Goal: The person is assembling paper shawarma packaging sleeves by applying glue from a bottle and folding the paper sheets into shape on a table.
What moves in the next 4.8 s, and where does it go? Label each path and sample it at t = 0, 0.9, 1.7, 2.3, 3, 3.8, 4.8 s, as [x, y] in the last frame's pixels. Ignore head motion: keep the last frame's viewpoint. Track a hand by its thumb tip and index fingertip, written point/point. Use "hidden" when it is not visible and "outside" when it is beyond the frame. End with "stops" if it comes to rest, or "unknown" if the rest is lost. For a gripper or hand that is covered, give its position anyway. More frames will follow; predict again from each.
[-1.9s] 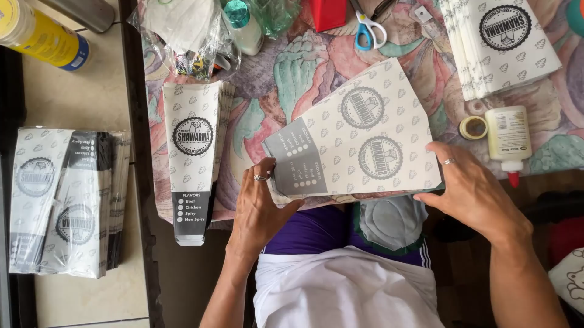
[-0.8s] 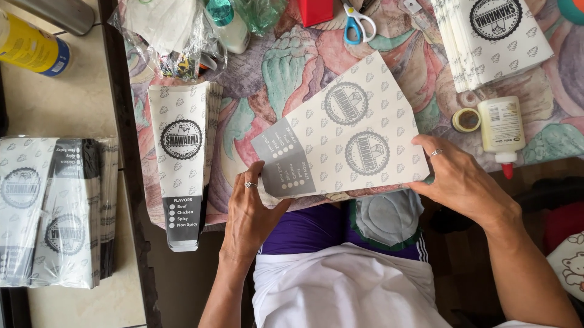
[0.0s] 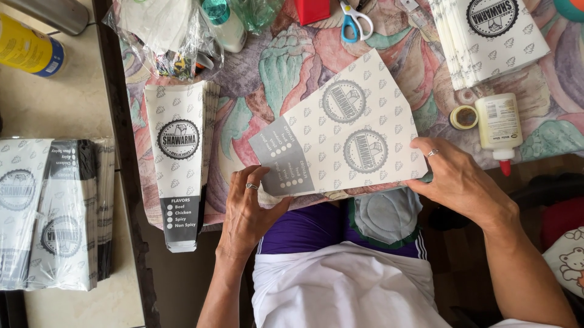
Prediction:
right hand: [408, 178]/[413, 147] [344, 186]/[343, 180] [342, 183]/[342, 179] [341, 183]/[342, 178] [341, 183]/[342, 178] [340, 181]/[344, 179] [342, 177]/[344, 177]

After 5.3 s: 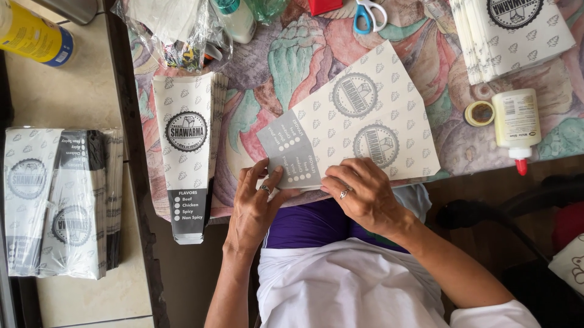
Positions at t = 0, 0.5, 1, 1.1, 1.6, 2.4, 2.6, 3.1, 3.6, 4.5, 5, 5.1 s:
left hand: [297, 190]/[280, 169] [294, 193]/[287, 185] [289, 190]/[284, 188] [290, 187]/[283, 186] [290, 179]/[282, 183] [286, 178]/[263, 181] [299, 193]/[313, 183] [323, 202]/[325, 180] [338, 205]/[334, 182] [340, 223]/[361, 175] stops
right hand: [326, 185]/[323, 182] [325, 182]/[324, 183] [327, 182]/[326, 184] [325, 181]/[327, 186] [320, 173]/[325, 176] [326, 177]/[326, 178] [325, 176]/[328, 176] [349, 173]/[357, 172] [352, 170]/[356, 175] [375, 173]/[385, 172] [396, 172]/[402, 171] [396, 173]/[400, 170]

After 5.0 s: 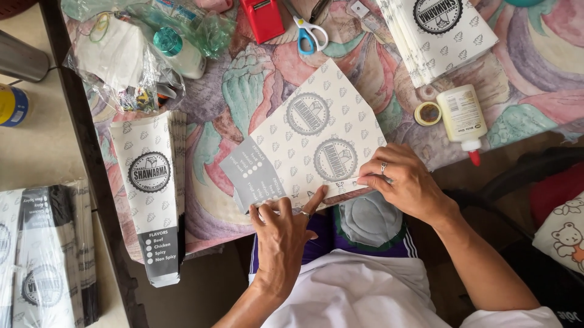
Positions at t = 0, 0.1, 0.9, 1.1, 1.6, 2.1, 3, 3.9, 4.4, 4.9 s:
small roll of yellowish tape: [427, 113] [427, 113] [427, 113] [425, 114] [340, 195] [343, 190] [370, 181] [280, 201] hidden hidden
left hand: [316, 237]/[326, 188] [315, 236]/[326, 188] [314, 235]/[324, 188] [316, 235]/[323, 189] [315, 232]/[324, 187] [317, 232]/[325, 186] [285, 213]/[326, 186] [310, 211]/[290, 194] [323, 204]/[314, 198] [311, 201]/[305, 200]
right hand: [358, 180]/[363, 179] [359, 182]/[361, 178] [387, 166]/[389, 159] [415, 136]/[422, 123] [342, 203]/[333, 191] [339, 201]/[339, 188] [369, 189]/[369, 180] [280, 201]/[266, 176] [322, 198]/[320, 196] [322, 195]/[319, 194]

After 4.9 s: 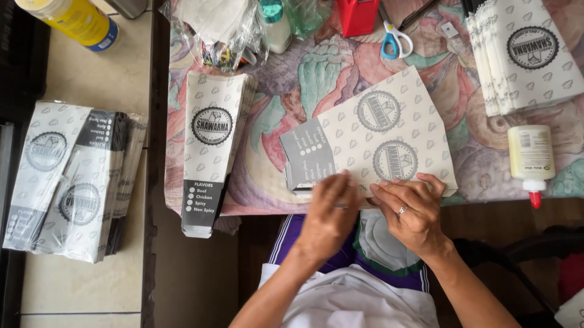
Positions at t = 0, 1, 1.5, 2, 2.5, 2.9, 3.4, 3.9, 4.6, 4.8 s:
printed shawarma paper sheet: [370, 140] [372, 138] [373, 136] [372, 135] [371, 133] [368, 134] [372, 162] [374, 166] [372, 172] [372, 172]
left hand: [365, 193]/[359, 190] [302, 183]/[299, 194] [320, 177]/[326, 173] [351, 206]/[344, 191] [362, 200]/[343, 173] [359, 199]/[343, 174] [355, 195]/[343, 174] [318, 173]/[323, 169] [315, 169]/[321, 167] [315, 169]/[322, 169]
right hand: [373, 192]/[372, 189] [371, 194]/[371, 183] [375, 183]/[375, 183] [370, 171]/[378, 178] [371, 129]/[376, 129] [348, 97]/[355, 96] [364, 173]/[364, 172] [360, 172]/[362, 174] [424, 180]/[424, 178] [425, 181]/[426, 178]

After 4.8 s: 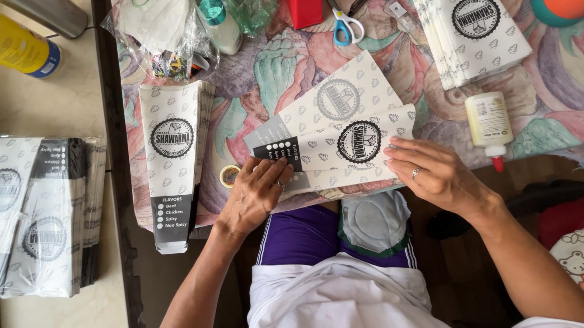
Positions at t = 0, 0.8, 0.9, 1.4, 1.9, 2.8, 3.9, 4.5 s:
small roll of yellowish tape: [230, 176] [230, 176] [230, 176] [230, 176] [230, 176] [264, 163] [244, 150] [386, 114]
left hand: [282, 169]/[288, 168] [293, 170]/[299, 165] [297, 172]/[295, 175] [300, 168]/[309, 167] [313, 189]/[330, 163] [339, 188]/[332, 174] [324, 198]/[342, 173] [321, 191]/[348, 166]
right hand: [390, 164]/[389, 162] [403, 163]/[402, 163] [403, 162]/[405, 162] [405, 159]/[396, 163] [402, 169]/[380, 165] [274, 172]/[270, 170] [244, 162]/[240, 157] [392, 127]/[381, 112]

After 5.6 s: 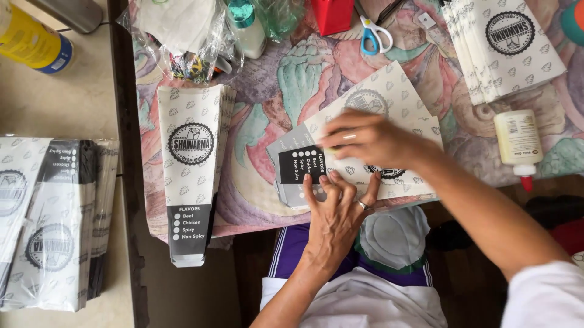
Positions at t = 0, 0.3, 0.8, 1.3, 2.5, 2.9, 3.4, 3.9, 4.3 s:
small roll of yellowish tape: [327, 142] [293, 157] [373, 137] [378, 126] [479, 120] stops
printed shawarma paper sheet: hidden hidden hidden hidden [368, 167] [373, 155] [521, 279] [477, 228] [464, 215]
printed shawarma paper sheet: [361, 159] [362, 159] [363, 161] [363, 162] [359, 147] [371, 122] [371, 116] [380, 154] [363, 147]
left hand: [367, 210]/[376, 178] [363, 214]/[372, 183] [347, 196]/[377, 174] [375, 216]/[379, 172] [346, 150]/[340, 149] [339, 127]/[337, 129] [328, 94]/[321, 97] [361, 177]/[367, 174] [340, 172]/[348, 165]
right hand: [332, 156]/[326, 148] [297, 168]/[288, 162] [371, 146]/[363, 136] [374, 134]/[367, 121] [380, 154]/[379, 145] [374, 146]/[382, 148] [544, 305]/[537, 301] [483, 239]/[491, 244] [495, 204]/[504, 219]

